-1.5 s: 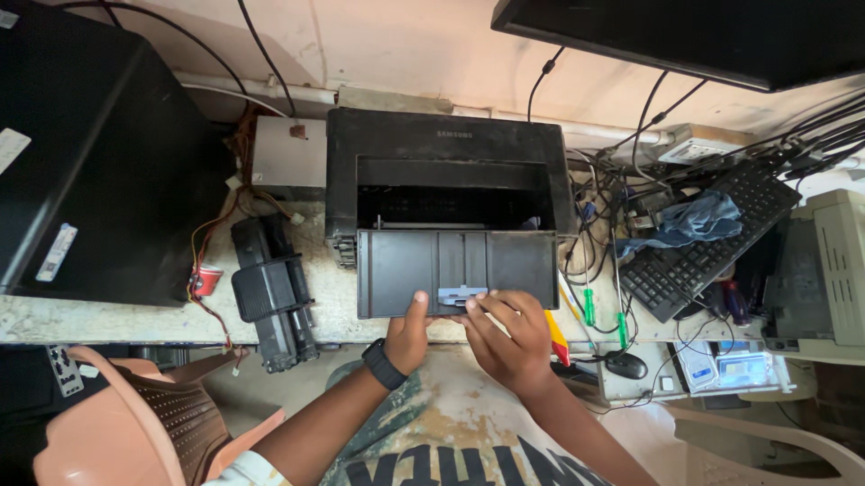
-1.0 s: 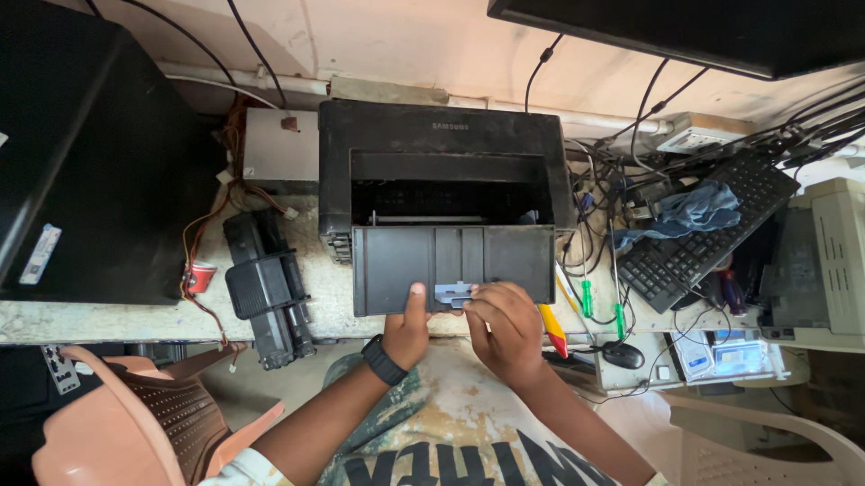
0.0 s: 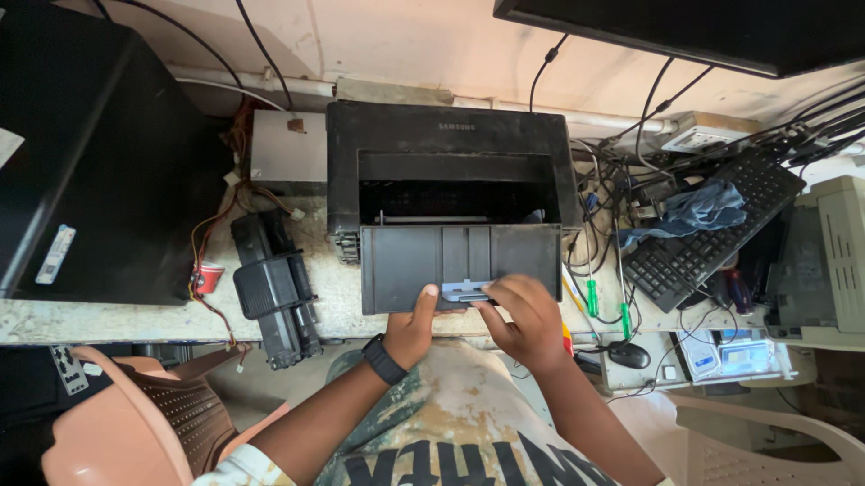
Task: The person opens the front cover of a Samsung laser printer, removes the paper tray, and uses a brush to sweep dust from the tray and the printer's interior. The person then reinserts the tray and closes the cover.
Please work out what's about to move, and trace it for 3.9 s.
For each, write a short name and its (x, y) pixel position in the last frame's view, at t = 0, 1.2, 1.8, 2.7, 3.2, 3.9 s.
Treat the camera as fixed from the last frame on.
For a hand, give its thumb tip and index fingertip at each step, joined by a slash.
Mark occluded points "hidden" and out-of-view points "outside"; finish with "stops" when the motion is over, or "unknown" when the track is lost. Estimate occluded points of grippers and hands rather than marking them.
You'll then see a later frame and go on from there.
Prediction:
black Samsung laser printer: (451, 167) (451, 167) (451, 167) (452, 217) (455, 243) (458, 231)
black paper tray with blue guide: (461, 267) (459, 269) (453, 273) (448, 320) (456, 346) (457, 333)
yellow-handled paint brush: (564, 324) (564, 324) (558, 291) (712, 266) (592, 257) (553, 281)
left hand: (432, 288)/(455, 292) (423, 298)/(449, 305) (421, 298)/(440, 297) (411, 338)/(413, 329) (417, 364)/(432, 362) (423, 354)/(437, 377)
right hand: (477, 301)/(490, 289) (501, 311)/(528, 285) (538, 314)/(556, 300) (755, 326)/(760, 293) (720, 301)/(669, 254) (684, 311)/(625, 270)

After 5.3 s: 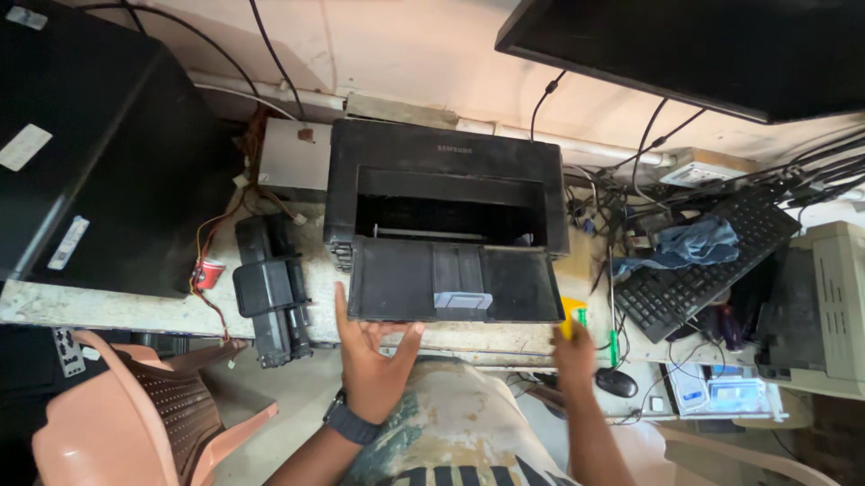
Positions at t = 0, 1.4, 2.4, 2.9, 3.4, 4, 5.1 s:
black paper tray with blue guide: (456, 281) (458, 250) (475, 259) (457, 272) (462, 280) (467, 284) (459, 281)
left hand: (417, 330)/(349, 283) (484, 179)/(466, 178) (475, 295)/(467, 263) (455, 311)/(445, 283) (440, 314)/(437, 317) (433, 323)/(435, 318) (419, 328)/(371, 284)
right hand: (559, 323)/(563, 321) (495, 195)/(496, 168) (500, 305)/(505, 255) (479, 286)/(480, 278) (474, 300)/(479, 296) (464, 315)/(474, 310) (451, 316)/(459, 301)

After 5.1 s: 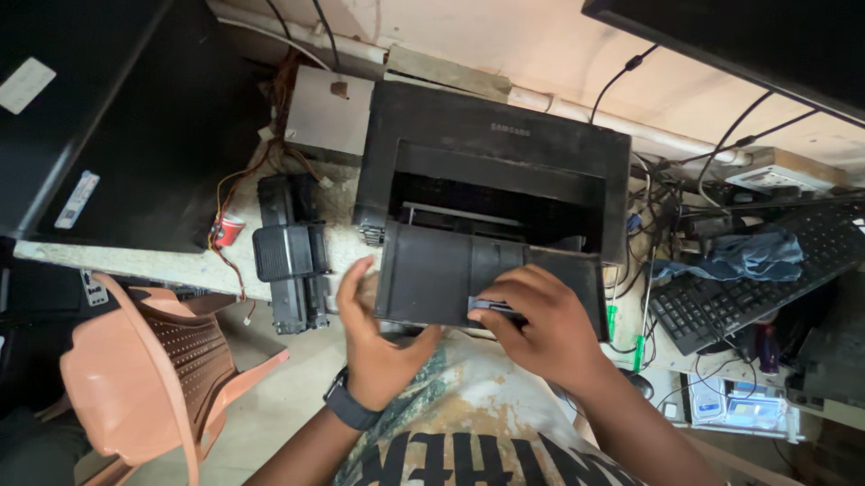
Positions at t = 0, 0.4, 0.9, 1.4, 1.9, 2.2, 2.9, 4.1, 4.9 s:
black paper tray with blue guide: (489, 281) (491, 279) (492, 280) (486, 280) (487, 281) (497, 282) (499, 286) (493, 280) (467, 276)
left hand: (436, 325)/(391, 272) (434, 296)/(453, 316) (436, 303)/(458, 308) (423, 295)/(439, 310) (449, 324)/(454, 340) (471, 343)/(459, 335) (477, 321)/(478, 315) (506, 322)/(507, 314) (464, 340)/(470, 327)
right hand: (474, 319)/(485, 303) (476, 315)/(487, 300) (474, 316)/(489, 307) (518, 333)/(539, 316) (502, 335)/(523, 318) (502, 328)/(520, 318) (503, 331)/(526, 316) (500, 325)/(479, 336) (488, 345)/(498, 324)

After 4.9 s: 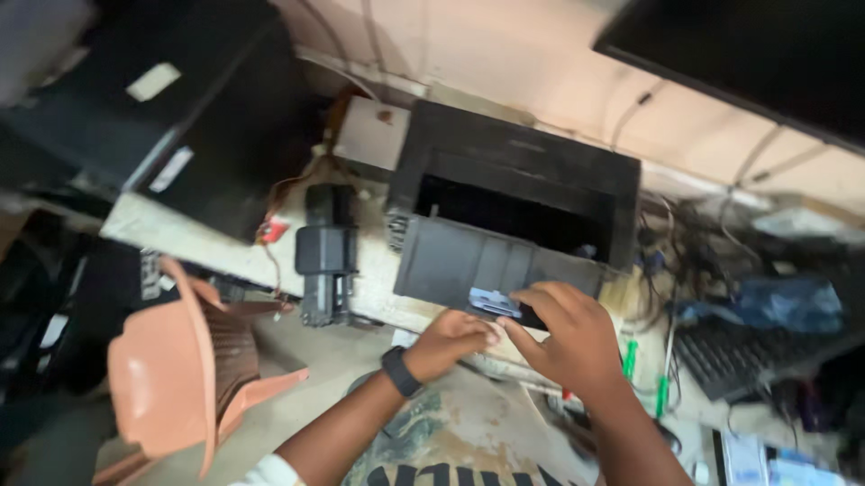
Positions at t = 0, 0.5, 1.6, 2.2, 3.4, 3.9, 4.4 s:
left hand: (488, 340)/(495, 330) (496, 297)/(509, 301) (491, 308)/(503, 310) (493, 310)/(506, 305) (478, 302)/(489, 302) (474, 299)/(478, 300) (473, 295)/(480, 294)
right hand: (509, 323)/(520, 304) (502, 299)/(508, 292) (492, 305)/(507, 310) (496, 309)/(508, 307) (520, 327)/(528, 312) (518, 324)/(525, 313) (517, 316)/(524, 305)

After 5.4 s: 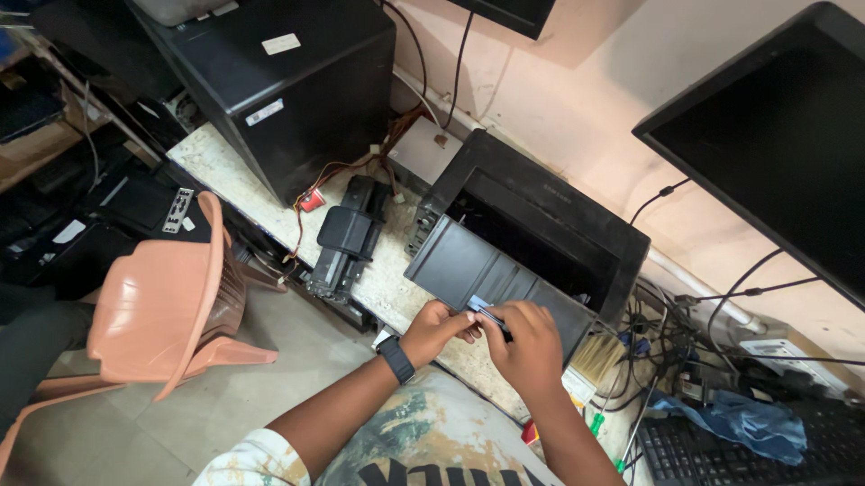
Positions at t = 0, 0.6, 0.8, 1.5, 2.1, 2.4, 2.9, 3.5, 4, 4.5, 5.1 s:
left hand: (470, 316)/(479, 321) (473, 314)/(484, 324) (464, 310)/(481, 325) (453, 297)/(473, 323) (455, 297)/(475, 320) (455, 295)/(473, 314) (456, 294)/(474, 314) (459, 289)/(474, 310) (456, 289)/(474, 308) (452, 292)/(470, 309) (447, 289)/(474, 303)
right hand: (482, 319)/(490, 314) (482, 313)/(491, 313) (477, 315)/(487, 312) (476, 315)/(487, 316) (474, 322)/(485, 314) (477, 318)/(488, 322) (477, 319)/(491, 311) (503, 290)/(526, 298) (545, 263)/(553, 269) (525, 342)/(528, 340) (515, 355)/(519, 355)

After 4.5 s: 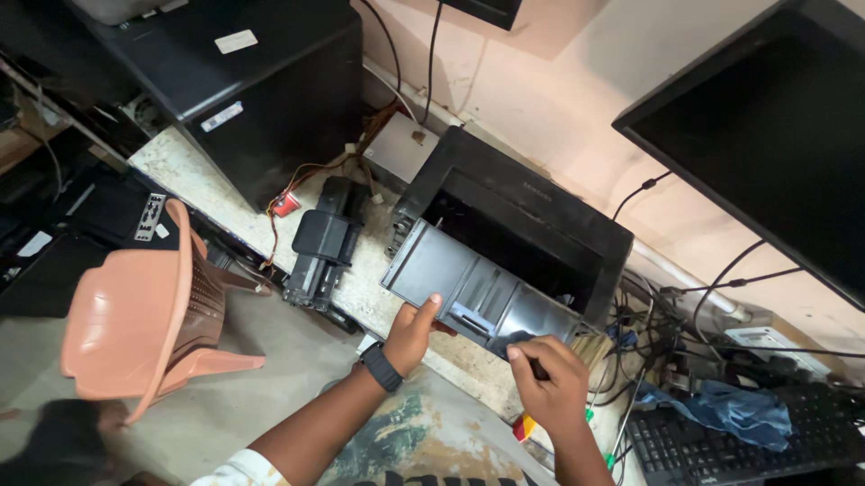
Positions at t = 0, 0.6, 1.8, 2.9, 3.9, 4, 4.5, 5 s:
right hand: (511, 348)/(515, 346) (502, 362)/(506, 362) (498, 373)/(506, 373) (472, 325)/(482, 330) (462, 322)/(470, 324) (463, 319)/(472, 322) (459, 319)/(469, 318) (456, 321)/(471, 323)

